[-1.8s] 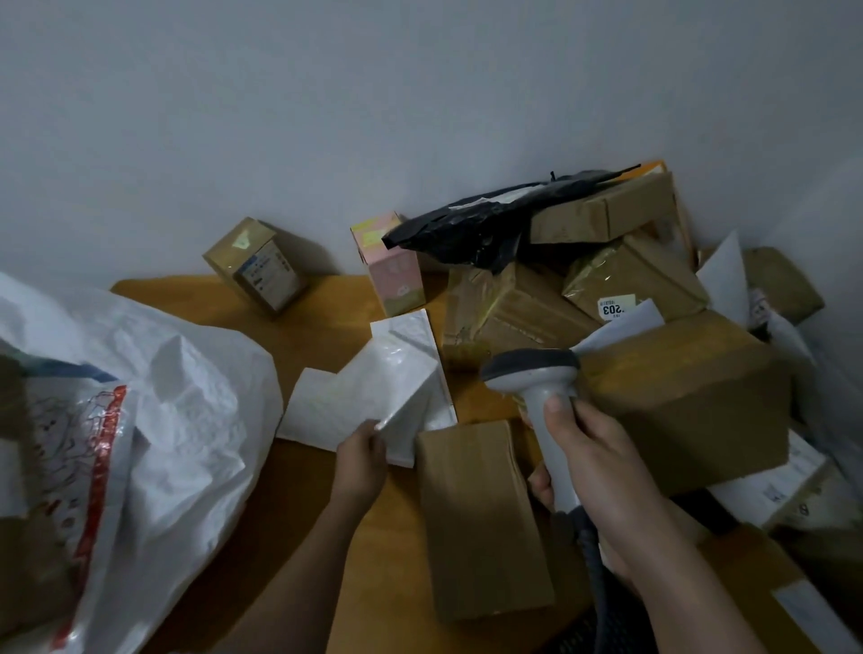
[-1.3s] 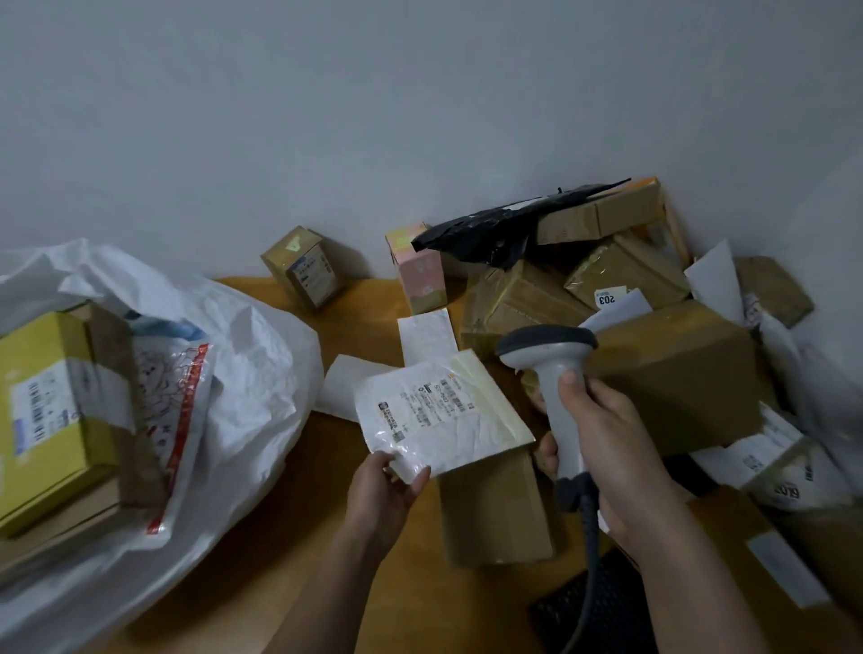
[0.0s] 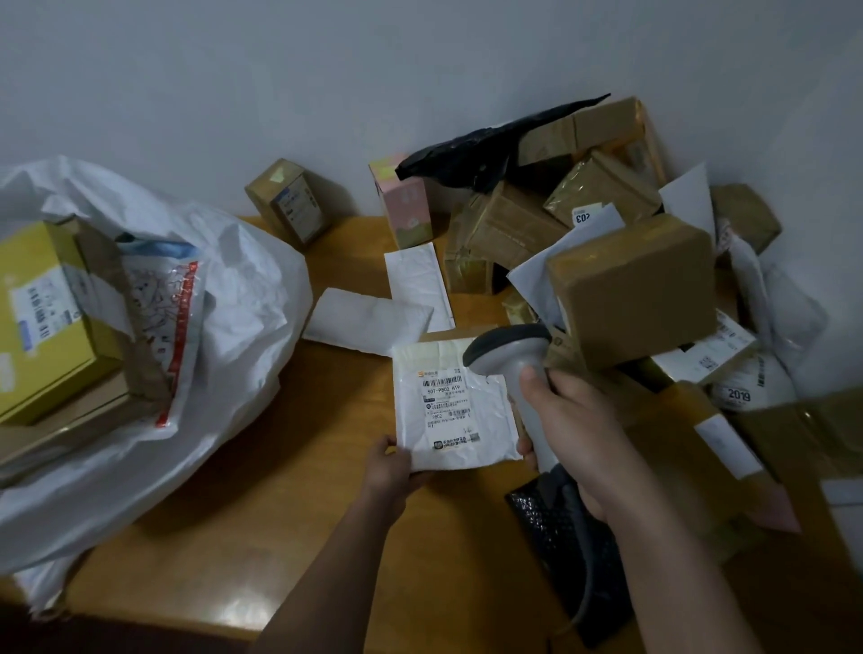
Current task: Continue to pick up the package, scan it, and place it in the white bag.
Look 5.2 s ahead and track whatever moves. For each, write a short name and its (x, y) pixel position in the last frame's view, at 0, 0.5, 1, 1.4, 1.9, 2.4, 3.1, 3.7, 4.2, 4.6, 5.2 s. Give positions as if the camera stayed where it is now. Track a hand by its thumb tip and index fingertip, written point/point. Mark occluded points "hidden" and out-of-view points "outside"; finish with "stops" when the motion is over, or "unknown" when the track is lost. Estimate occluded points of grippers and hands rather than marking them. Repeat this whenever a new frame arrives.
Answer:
gray barcode scanner: (520, 371) (515, 372) (519, 379) (478, 371) (390, 318) (258, 304) (379, 261) (491, 246) (504, 261) (522, 258) (564, 317)
square white bubble mailer: (453, 403) (450, 402) (446, 402) (432, 391) (388, 320) (100, 283) (59, 296) stops
white bubble mailer with black 010 mark: (367, 324) (367, 324) (367, 324) (367, 324) (367, 324) (367, 324) (367, 324) (367, 324) (370, 307) (396, 267) (436, 394)
left hand: (414, 455)/(411, 445) (416, 470)/(409, 443) (414, 475)/(405, 449) (400, 467)/(388, 444) (331, 410)/(330, 391) outside (150, 279)/(119, 254) (384, 351)/(383, 313) (392, 318)/(394, 314) (375, 268)/(376, 255) (410, 425)/(403, 431)
right hand: (521, 362)/(503, 391) (519, 369)/(502, 396) (524, 378)/(507, 410) (481, 364)/(469, 392) (391, 316)/(380, 348) (261, 305)/(254, 341) (381, 260)/(366, 291) (490, 246)/(479, 267) (502, 260)/(492, 281) (520, 259)/(504, 274) (565, 316)/(541, 347)

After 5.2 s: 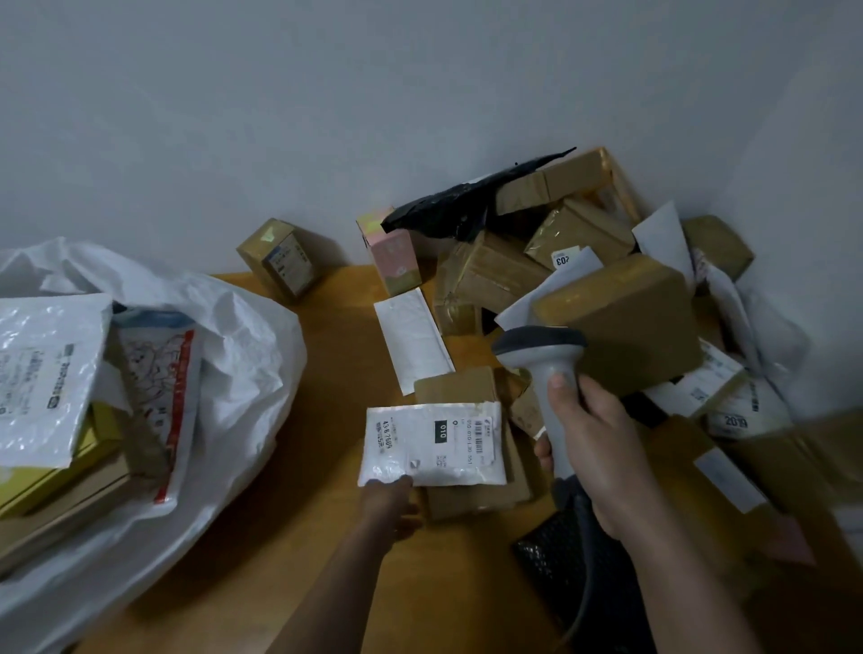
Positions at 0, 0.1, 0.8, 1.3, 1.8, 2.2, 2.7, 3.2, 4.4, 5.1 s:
gray barcode scanner: (550, 369) (559, 382) (553, 434) (528, 438) (511, 442) (525, 447) (511, 432) (438, 383) (396, 334) (485, 295)
white bubble mailer with black 010 mark: (434, 444) (436, 443) (435, 455) (436, 483) (458, 496) (457, 487) (444, 462) (394, 382) (82, 377) (82, 377)
left hand: (410, 478)/(403, 484) (404, 472)/(385, 466) (444, 486)/(412, 410) (428, 458)/(409, 474) (437, 504)/(431, 505) (436, 494)/(432, 495) (423, 474)/(421, 474) (351, 408)/(362, 426) (224, 329)/(209, 305) (411, 373)/(391, 383)
right hand: (551, 370)/(531, 400) (559, 384)/(538, 409) (553, 435)/(537, 456) (526, 439)/(515, 466) (509, 438)/(497, 470) (527, 444)/(511, 470) (512, 431)/(493, 459) (438, 380)/(420, 416) (395, 331)/(381, 359) (483, 296)/(475, 320)

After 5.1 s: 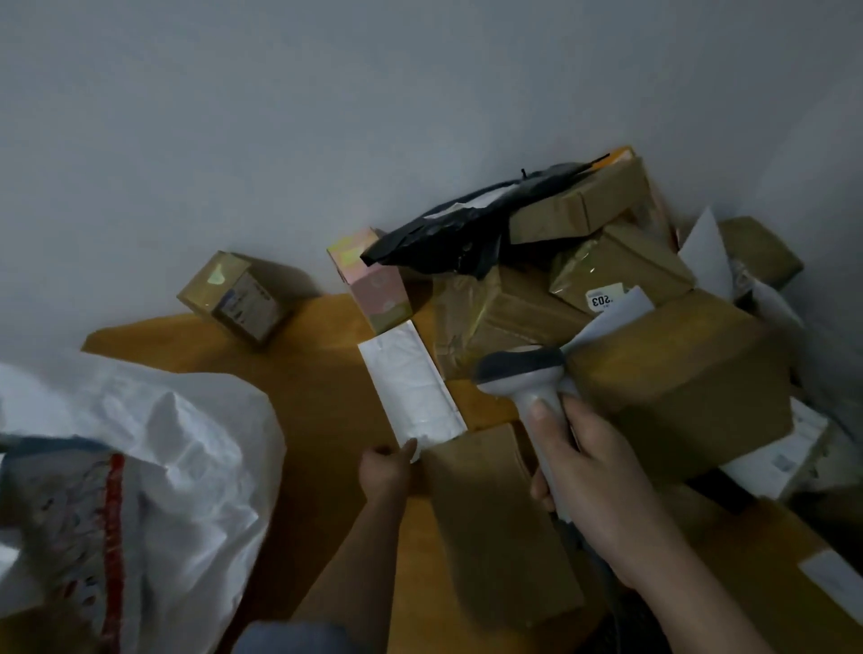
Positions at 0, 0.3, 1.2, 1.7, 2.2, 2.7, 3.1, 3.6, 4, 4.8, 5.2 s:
gray barcode scanner: (534, 395) (538, 391) (645, 517) (704, 599) (682, 647) outside outside outside outside outside outside
narrow white bubble mailer: (411, 387) (410, 390) (513, 538) (508, 524) (512, 537) (511, 545) (510, 543) (507, 544) (494, 521) outside outside
left hand: (416, 440)/(391, 450) (417, 447)/(413, 453) (556, 640)/(522, 577) (508, 597)/(462, 575) (512, 615)/(499, 606) (497, 623)/(493, 622) (497, 628)/(493, 622) (493, 630)/(478, 597) (474, 618)/(463, 586) outside outside
right hand: (532, 400)/(521, 429) (535, 396)/(523, 423) (644, 520)/(618, 555) (708, 598)/(682, 630) (689, 650)/outside outside outside outside outside outside outside

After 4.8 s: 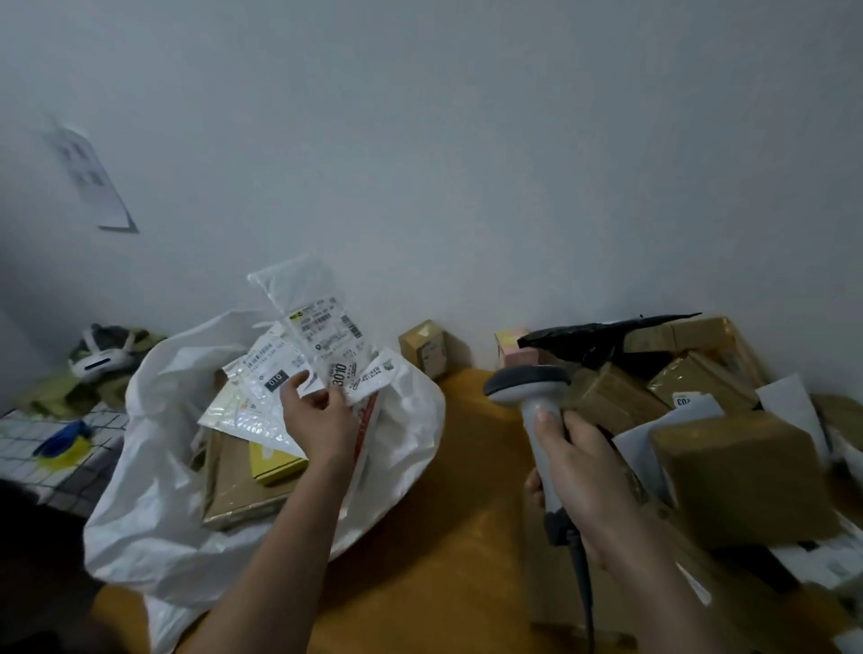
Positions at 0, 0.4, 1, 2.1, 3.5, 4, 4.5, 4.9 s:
gray barcode scanner: (538, 406) (517, 399) (584, 348) (549, 350) (707, 451) (696, 452) (643, 421) (564, 412)
narrow white bubble mailer: (324, 330) (281, 362) (296, 367) stops
small cardboard box with blue-white label: (423, 348) (423, 348) (423, 348) (447, 349) (598, 446) (538, 466) (513, 452) (390, 400)
left hand: (331, 383)/(309, 373) (329, 382)/(302, 376) (472, 356)/(461, 332) (448, 352)/(426, 333) (594, 479)/(529, 427) (536, 498)/(484, 434) (510, 485)/(458, 424) (371, 416)/(344, 385)
right hand: (538, 406)/(522, 428) (514, 399)/(500, 420) (581, 349)/(569, 366) (548, 349)/(537, 356) (688, 445)/(675, 468) (706, 442)/(666, 470) (648, 409)/(615, 447) (522, 432)/(535, 436)

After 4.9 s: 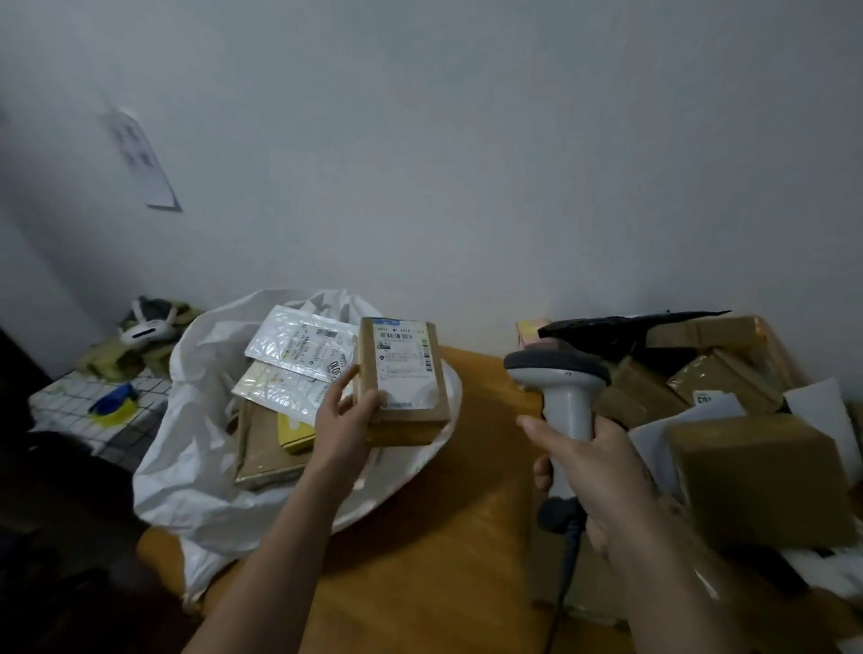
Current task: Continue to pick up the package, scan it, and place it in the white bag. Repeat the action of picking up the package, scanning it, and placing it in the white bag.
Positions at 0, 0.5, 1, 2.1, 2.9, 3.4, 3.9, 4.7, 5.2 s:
gray barcode scanner: (566, 398) (461, 403) (467, 416) (429, 291) (360, 274) (370, 275) (376, 137) (363, 119) (355, 111)
small cardboard box with blue-white label: (402, 378) (270, 338) (289, 314) (252, 307) (164, 285) stops
large white woven bag: (283, 432) (283, 432) (283, 432) (341, 407) (333, 414) (334, 410) (320, 366) (301, 358) (300, 344)
left hand: (385, 393)/(361, 362) (293, 350)/(309, 326) (338, 343)/(348, 325) (317, 338)/(332, 326) (199, 308)/(209, 304) (222, 307)/(227, 308) (185, 239)/(177, 254) (161, 206)/(153, 226) (152, 185)/(153, 202)
right hand: (523, 414)/(537, 419) (423, 415)/(432, 419) (423, 424)/(451, 419) (383, 305)/(436, 284) (320, 296)/(369, 272) (338, 288)/(377, 270) (345, 155)/(383, 133) (330, 140)/(377, 112) (329, 138)/(359, 107)

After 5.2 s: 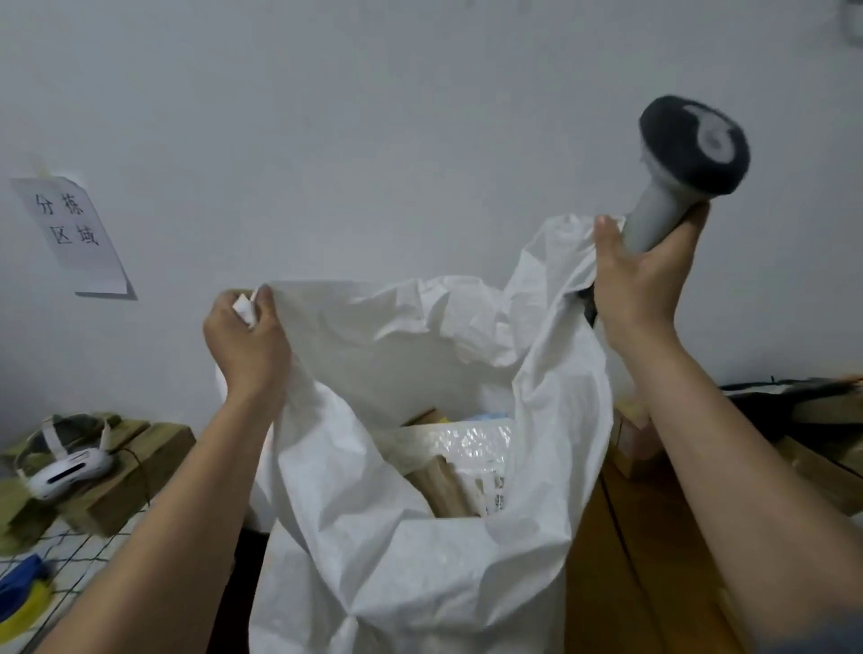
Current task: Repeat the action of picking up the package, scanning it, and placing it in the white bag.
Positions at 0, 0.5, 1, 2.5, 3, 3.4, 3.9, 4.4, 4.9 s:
gray barcode scanner: (674, 191) (669, 226) (673, 284) outside outside outside outside outside outside
large white woven bag: (418, 479) (431, 482) (440, 524) (531, 548) stops
flat brown cardboard box: outside outside outside outside outside outside outside (778, 649) outside
left hand: (261, 289)/(269, 314) (294, 306)/(301, 325) (295, 359)/(299, 376) outside/(843, 528) outside outside outside outside outside
right hand: (603, 223)/(667, 187) (603, 248)/(674, 217) (613, 301)/(678, 274) outside outside outside outside outside outside

